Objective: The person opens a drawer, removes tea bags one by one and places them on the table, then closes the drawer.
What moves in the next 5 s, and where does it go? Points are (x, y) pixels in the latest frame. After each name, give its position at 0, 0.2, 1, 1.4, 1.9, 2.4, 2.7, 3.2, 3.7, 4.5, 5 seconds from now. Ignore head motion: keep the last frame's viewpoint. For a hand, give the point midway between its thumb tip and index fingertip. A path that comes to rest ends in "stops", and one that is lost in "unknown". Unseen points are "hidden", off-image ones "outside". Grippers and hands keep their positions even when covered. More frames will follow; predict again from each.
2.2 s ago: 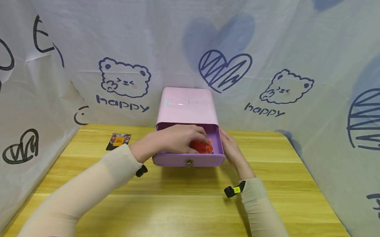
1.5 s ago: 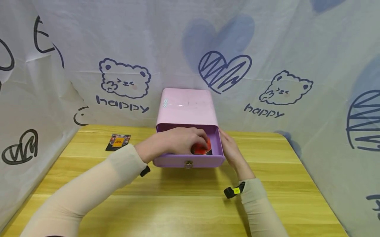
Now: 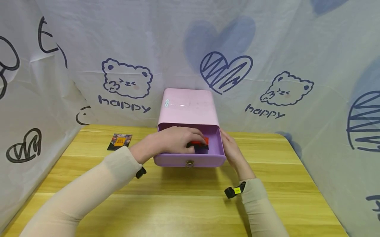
red and black tea bag: (198, 144) (197, 143) (191, 139) (185, 136) (176, 134) (158, 128) (146, 126) (139, 128) (140, 126) (142, 129) (144, 135)
left hand: (199, 145) (198, 143) (190, 138) (182, 137) (172, 134) (157, 129) (149, 128) (141, 128) (141, 127) (143, 130) (145, 135)

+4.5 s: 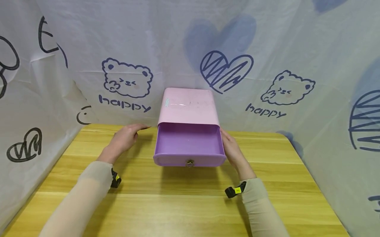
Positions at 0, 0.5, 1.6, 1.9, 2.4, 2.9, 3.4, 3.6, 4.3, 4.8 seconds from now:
red and black tea bag: (142, 128) (144, 135) (143, 142) (143, 143) (143, 142) (143, 142) (139, 143) stops
left hand: (144, 129) (145, 135) (145, 144) (148, 144) (148, 144) (148, 141) (145, 136) (145, 134) (154, 139) (169, 155)

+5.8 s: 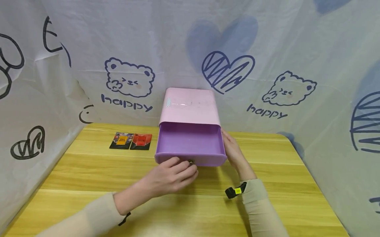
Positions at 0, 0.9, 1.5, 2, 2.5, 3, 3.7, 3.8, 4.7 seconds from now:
purple drawer with metal knob: (191, 151) (191, 151) (190, 150) (189, 146) (190, 143) (191, 139) (191, 135) (191, 134) (190, 129)
left hand: (192, 170) (193, 167) (192, 166) (191, 160) (192, 156) (193, 150) (195, 144) (194, 143) (193, 135)

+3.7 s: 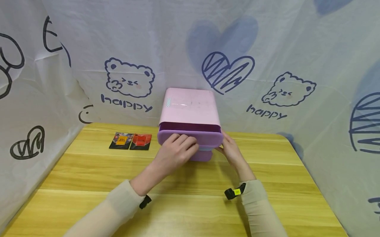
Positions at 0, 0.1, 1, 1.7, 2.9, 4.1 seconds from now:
left hand: (194, 144) (194, 143) (193, 135) (193, 134) (190, 149) (189, 150)

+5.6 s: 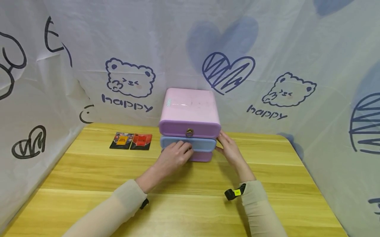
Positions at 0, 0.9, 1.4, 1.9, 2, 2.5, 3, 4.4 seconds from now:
blue drawer with metal knob: (189, 144) (188, 148) (188, 152) (189, 155) (189, 156) (188, 159) stops
left hand: (190, 149) (190, 155) (191, 160) (191, 165) (191, 167) (191, 174) (192, 177) (181, 153)

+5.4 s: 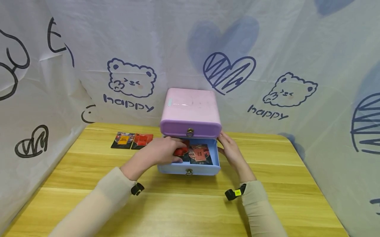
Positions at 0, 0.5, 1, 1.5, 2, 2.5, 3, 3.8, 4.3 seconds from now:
red and black tea bag: (180, 151) (181, 152) (181, 152) (181, 150) (181, 149) (180, 149) (176, 146) (159, 143) (143, 143)
left hand: (183, 154) (182, 154) (181, 155) (179, 154) (179, 151) (181, 148) (178, 146) (159, 142) (143, 143)

